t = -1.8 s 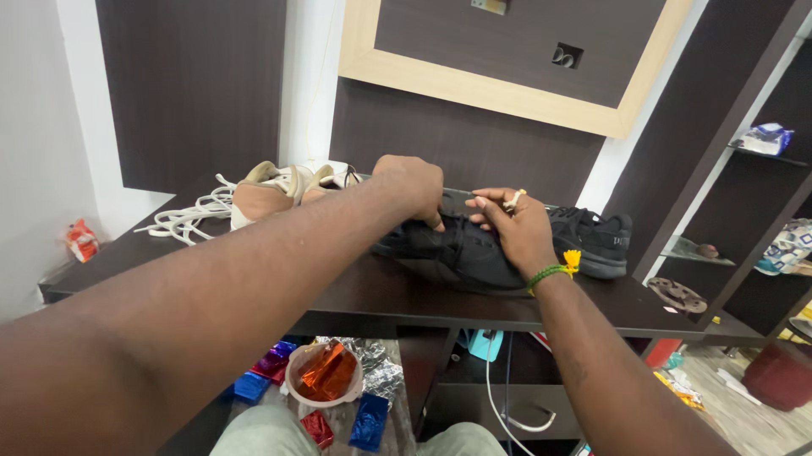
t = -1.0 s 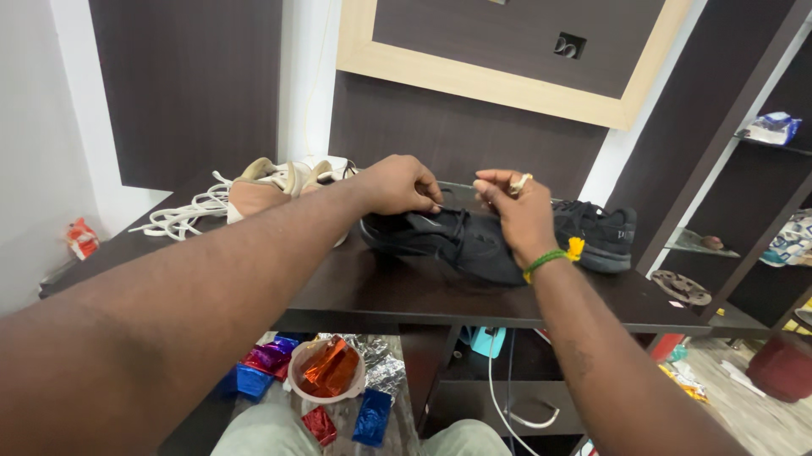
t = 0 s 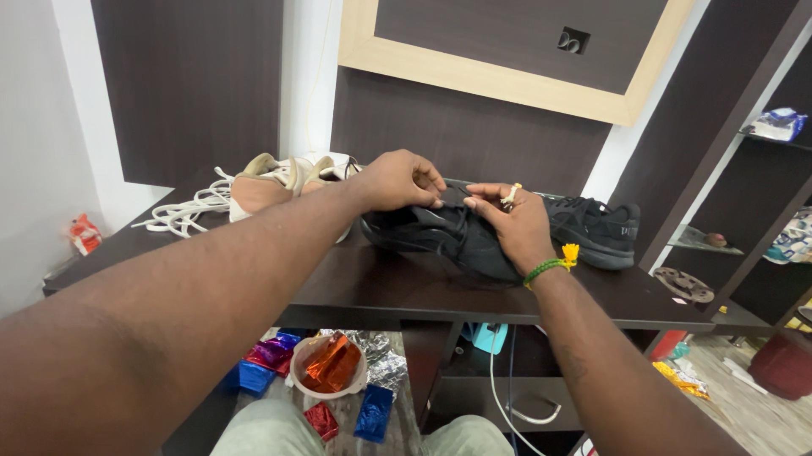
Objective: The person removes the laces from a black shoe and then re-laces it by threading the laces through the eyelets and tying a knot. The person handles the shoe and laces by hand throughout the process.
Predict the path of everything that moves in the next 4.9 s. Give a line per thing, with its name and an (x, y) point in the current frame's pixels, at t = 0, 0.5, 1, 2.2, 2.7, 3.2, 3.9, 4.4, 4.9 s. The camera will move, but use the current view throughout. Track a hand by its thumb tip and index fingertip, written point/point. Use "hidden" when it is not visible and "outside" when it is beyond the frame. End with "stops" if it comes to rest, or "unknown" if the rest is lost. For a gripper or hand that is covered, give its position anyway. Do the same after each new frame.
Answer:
black sneaker: (449, 238) (444, 237) (442, 236) (459, 236) (457, 236) (454, 237) (455, 240) (453, 236) (448, 214)
black shoelace: (459, 213) (452, 202) (451, 199) (451, 199) (442, 192) (441, 201) (443, 201) (438, 199) (453, 181)
left hand: (436, 203)/(439, 192) (442, 187)/(440, 184) (442, 188)/(439, 184) (438, 197)/(437, 194) (440, 203)/(435, 199) (429, 204)/(433, 193) (429, 209)/(438, 195) (424, 196)/(427, 194) (418, 183)/(416, 176)
right hand: (468, 202)/(469, 190) (450, 207)/(461, 210) (452, 203)/(460, 208) (451, 185)/(451, 189) (445, 201)/(454, 196) (448, 194)/(445, 197) (447, 182)/(445, 167) (433, 190)/(448, 197) (476, 184)/(501, 177)

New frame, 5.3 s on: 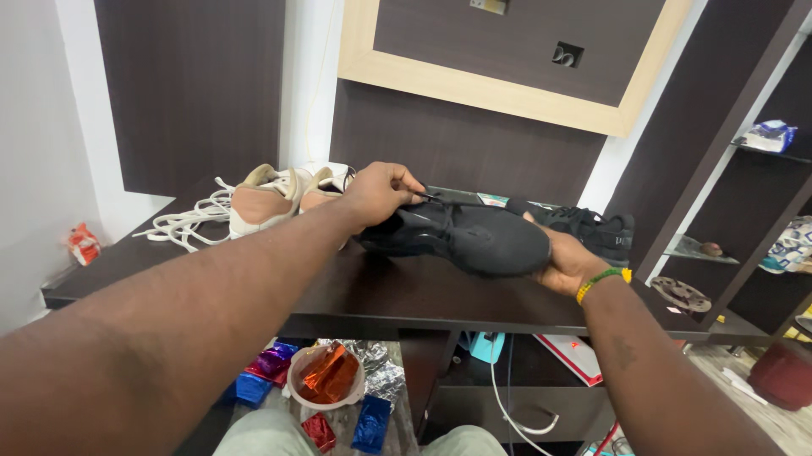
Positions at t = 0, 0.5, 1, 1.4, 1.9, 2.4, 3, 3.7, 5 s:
black shoelace: (457, 200) (466, 194) (470, 194) (476, 197) (467, 224) (450, 212) (444, 240) (449, 221) (460, 204)
left hand: (418, 200)/(420, 195) (417, 195)/(416, 189) (413, 192)/(413, 187) (420, 197)/(420, 190) (424, 198)/(440, 193) (431, 210)/(437, 201) stops
right hand: (532, 222)/(515, 231) (534, 228)/(522, 224) (558, 214)/(540, 219) (561, 210)/(561, 207) (511, 182)/(517, 180) (448, 194)/(452, 206) (456, 190)/(460, 189) (464, 170)/(465, 162) (461, 170)/(465, 171)

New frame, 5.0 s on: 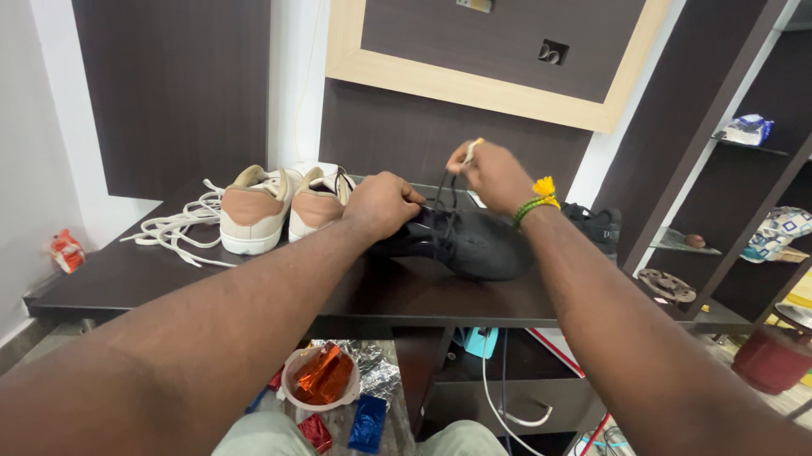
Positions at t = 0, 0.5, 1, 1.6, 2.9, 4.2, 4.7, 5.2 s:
black shoelace: (447, 203) (439, 220) (438, 220) (435, 206) (431, 201) (454, 201) (483, 194) (470, 184)
left hand: (415, 209)/(420, 200) (416, 210)/(420, 200) (417, 211)/(420, 201) (415, 208)/(420, 199) (414, 206)/(415, 192) (432, 222)/(430, 205) (437, 212)/(428, 191) (441, 218)/(441, 202)
right hand: (447, 169)/(451, 170) (438, 204)/(433, 201) (438, 206)/(432, 202) (450, 177)/(447, 176) (434, 195)/(448, 187) (483, 177)/(477, 189) (536, 178)/(528, 188) (513, 171)/(502, 182)

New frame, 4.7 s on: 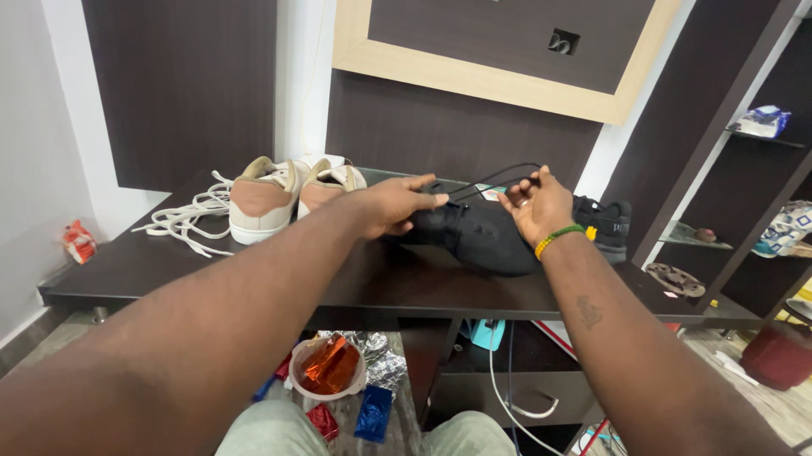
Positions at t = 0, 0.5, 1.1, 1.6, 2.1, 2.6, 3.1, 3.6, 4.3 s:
black shoelace: (488, 184) (475, 173) (488, 204) (499, 207) (501, 206) (495, 203) (486, 203) (478, 201) (446, 210)
left hand: (441, 201)/(433, 181) (446, 207)/(446, 191) (440, 237)/(448, 206) (436, 226)/(439, 199) (439, 213)/(441, 201) (423, 227)/(431, 176) (432, 206)/(432, 181) (417, 200)/(428, 170) (425, 222)/(439, 200)
right hand: (543, 167)/(534, 178) (519, 160)/(508, 171) (586, 206)/(581, 186) (697, 186)/(671, 181) (621, 185)/(622, 172) (557, 180)/(552, 187) (528, 158)/(510, 151) (491, 176)/(495, 171) (454, 198)/(451, 203)

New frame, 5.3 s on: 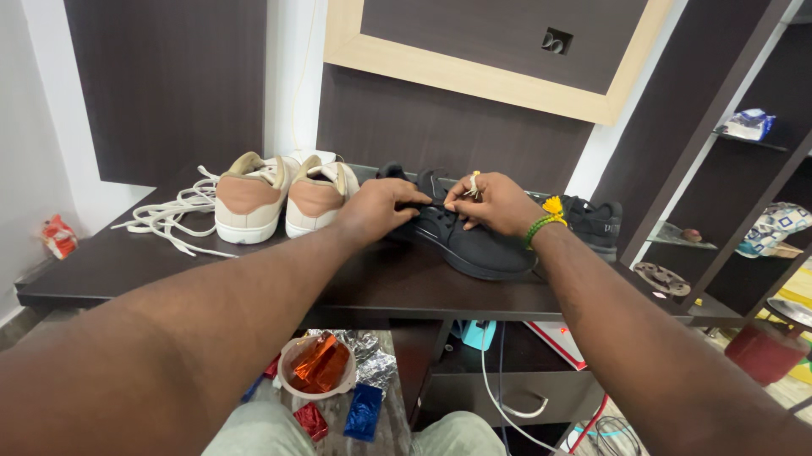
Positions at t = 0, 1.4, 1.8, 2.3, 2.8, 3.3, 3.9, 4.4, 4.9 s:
black sneaker: (457, 237) (456, 241) (455, 241) (456, 241) (444, 231) (446, 208) stops
black shoelace: (440, 210) (438, 223) (436, 224) (431, 225) (436, 221) (435, 214) (431, 221) (439, 218) (432, 221)
left hand: (414, 216)/(427, 198) (414, 224)/(417, 216) (413, 222)/(417, 218) (412, 222)/(417, 217) (420, 220)/(427, 210) (417, 232)/(434, 208) (420, 240)/(435, 210) stops
right hand: (452, 206)/(448, 208) (444, 206)/(435, 208) (445, 209)/(437, 212) (435, 208)/(429, 214) (457, 207)/(461, 227) (440, 220)/(437, 226) (435, 221)/(430, 230) (445, 218)/(438, 232) (438, 222)/(434, 227)

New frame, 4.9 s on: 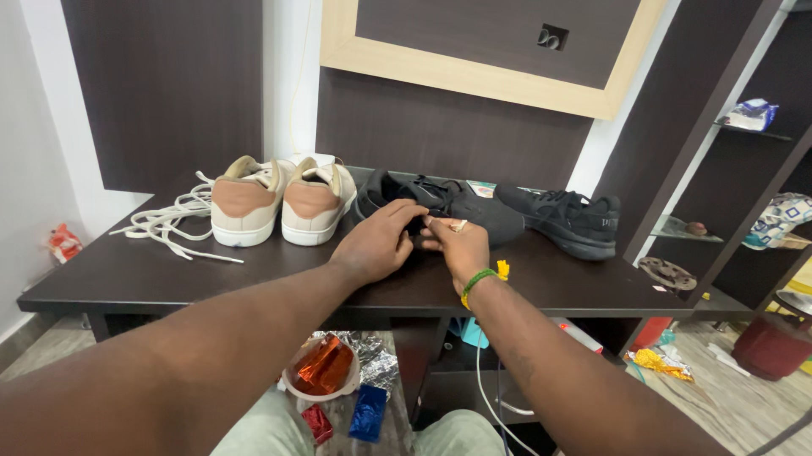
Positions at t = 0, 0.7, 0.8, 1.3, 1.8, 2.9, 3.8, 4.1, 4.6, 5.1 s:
black shoelace: (425, 219) (427, 219) (418, 236) (419, 232) (419, 226) (417, 243) (412, 261) (412, 258) (408, 261) (418, 258)
left hand: (406, 238)/(423, 209) (405, 235)/(423, 210) (405, 234)/(422, 210) (404, 234)/(423, 208) (404, 234)/(423, 207) (406, 238)/(425, 209) (407, 237)/(425, 210) (407, 237)/(426, 211) (407, 238)/(425, 211) (431, 184)/(393, 170)
right hand: (431, 220)/(428, 225) (429, 223)/(424, 226) (420, 236)/(414, 240) (425, 227)/(421, 228) (427, 220)/(422, 223) (430, 219)/(425, 224) (416, 246)/(411, 253) (431, 220)/(425, 230) (423, 228)/(417, 240) (431, 228)/(423, 236)

